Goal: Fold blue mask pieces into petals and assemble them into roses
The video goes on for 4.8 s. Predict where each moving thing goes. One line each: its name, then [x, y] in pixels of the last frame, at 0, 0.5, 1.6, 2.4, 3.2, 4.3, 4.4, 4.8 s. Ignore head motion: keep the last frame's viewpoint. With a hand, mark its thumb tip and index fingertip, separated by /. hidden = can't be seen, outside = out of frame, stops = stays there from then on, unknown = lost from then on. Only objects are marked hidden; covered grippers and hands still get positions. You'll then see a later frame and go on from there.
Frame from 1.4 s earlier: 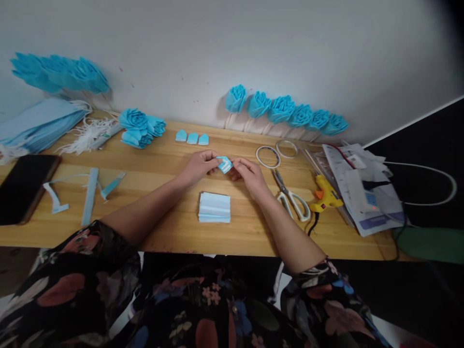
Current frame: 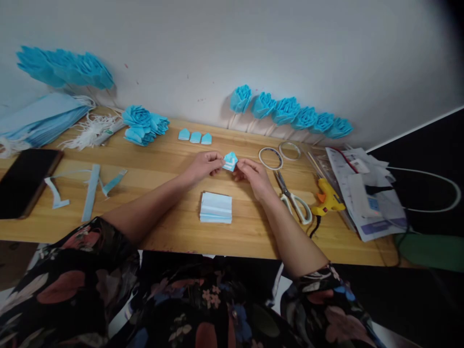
left hand: [224, 162]/[222, 166] [229, 168]/[222, 169] stops

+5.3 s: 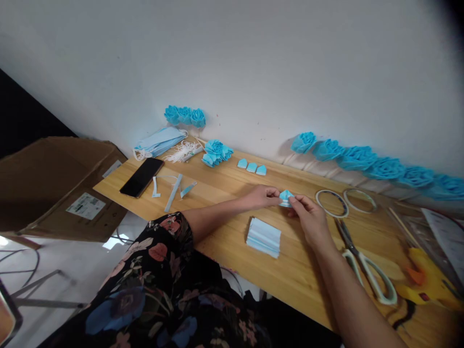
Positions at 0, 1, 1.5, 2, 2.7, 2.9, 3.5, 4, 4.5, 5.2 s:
folded blue mask petal: [286, 198] [287, 195] [287, 196] [286, 196] [288, 196] [291, 195] [290, 196] [287, 194] [293, 191] [292, 192]
left hand: [284, 201]/[277, 202] [284, 193]/[283, 193] unknown

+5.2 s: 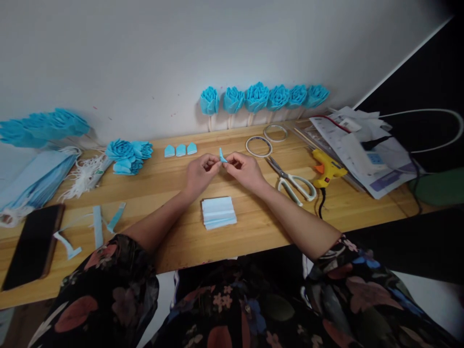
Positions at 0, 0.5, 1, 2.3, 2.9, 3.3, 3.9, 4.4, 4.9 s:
folded blue mask petal: [222, 157] [224, 156] [223, 158] [219, 156] [222, 167] [221, 161] stops
left hand: [220, 163]/[219, 165] [218, 164]/[220, 165] [218, 163]/[219, 166] [201, 163]/[204, 158] [220, 162]/[216, 167] [214, 157]/[213, 160] [220, 163]/[219, 165] stops

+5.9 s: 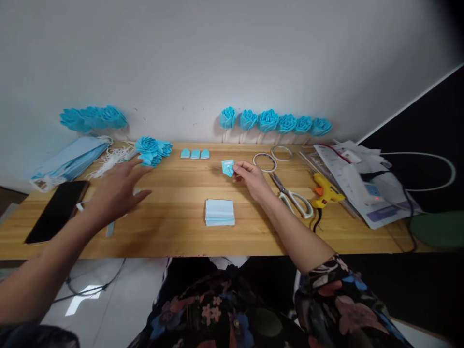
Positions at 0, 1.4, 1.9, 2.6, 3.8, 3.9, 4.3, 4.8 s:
folded blue mask petal: [228, 168] [228, 171] [227, 172] [226, 173] [225, 177] [225, 177] [225, 174] [227, 172]
left hand: [156, 187]/[154, 174] [220, 163]/[219, 168] [224, 169]/[225, 171] [223, 171]/[226, 173] [226, 171]/[223, 174] [226, 172]/[223, 174] [222, 169]/[220, 173] [223, 168]/[222, 171]

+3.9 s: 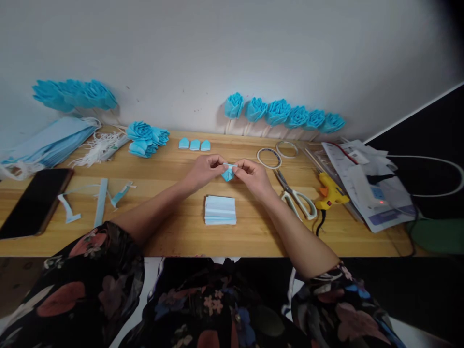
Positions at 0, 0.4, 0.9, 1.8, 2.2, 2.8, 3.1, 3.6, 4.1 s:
folded blue mask petal: [228, 173] [227, 170] [230, 167] [229, 169] [230, 165] [230, 164] [229, 168] [230, 170] [229, 159]
left hand: [229, 167]/[225, 170] [225, 164]/[222, 168] [226, 163]/[225, 166] [227, 165]/[227, 169] [217, 154]/[218, 159] [111, 198]/[109, 190] [189, 178]/[192, 166] [228, 162]/[225, 166] [223, 158]/[221, 162]

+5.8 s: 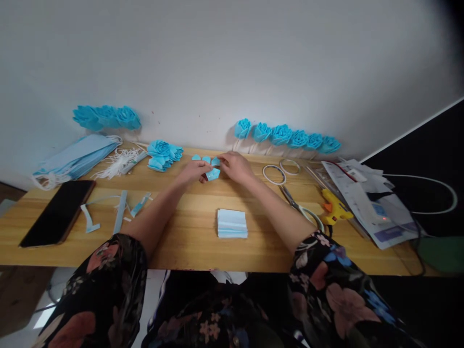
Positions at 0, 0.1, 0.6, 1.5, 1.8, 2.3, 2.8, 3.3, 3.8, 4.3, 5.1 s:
folded blue mask petal: [215, 161] [214, 162] [222, 161] [235, 178] [237, 175] [240, 168] [240, 171] [240, 173] [241, 169] [234, 173] [238, 179]
left hand: [216, 168]/[211, 172] [215, 170]/[211, 174] [211, 158]/[212, 166] [233, 176]/[226, 182] [234, 179]/[227, 183] [233, 176]/[231, 178] [234, 178]/[234, 178] [232, 179]/[234, 180] [160, 171]/[160, 175] [139, 189]/[137, 181] [234, 178]/[228, 180]
right hand: [223, 163]/[217, 159] [219, 159]/[214, 157] [225, 157]/[228, 157] [238, 179]/[240, 185] [239, 179]/[240, 183] [241, 176]/[243, 181] [238, 179]/[240, 183] [238, 180]/[239, 184] [241, 176]/[242, 180] [235, 180]/[238, 184] [242, 177]/[239, 180]

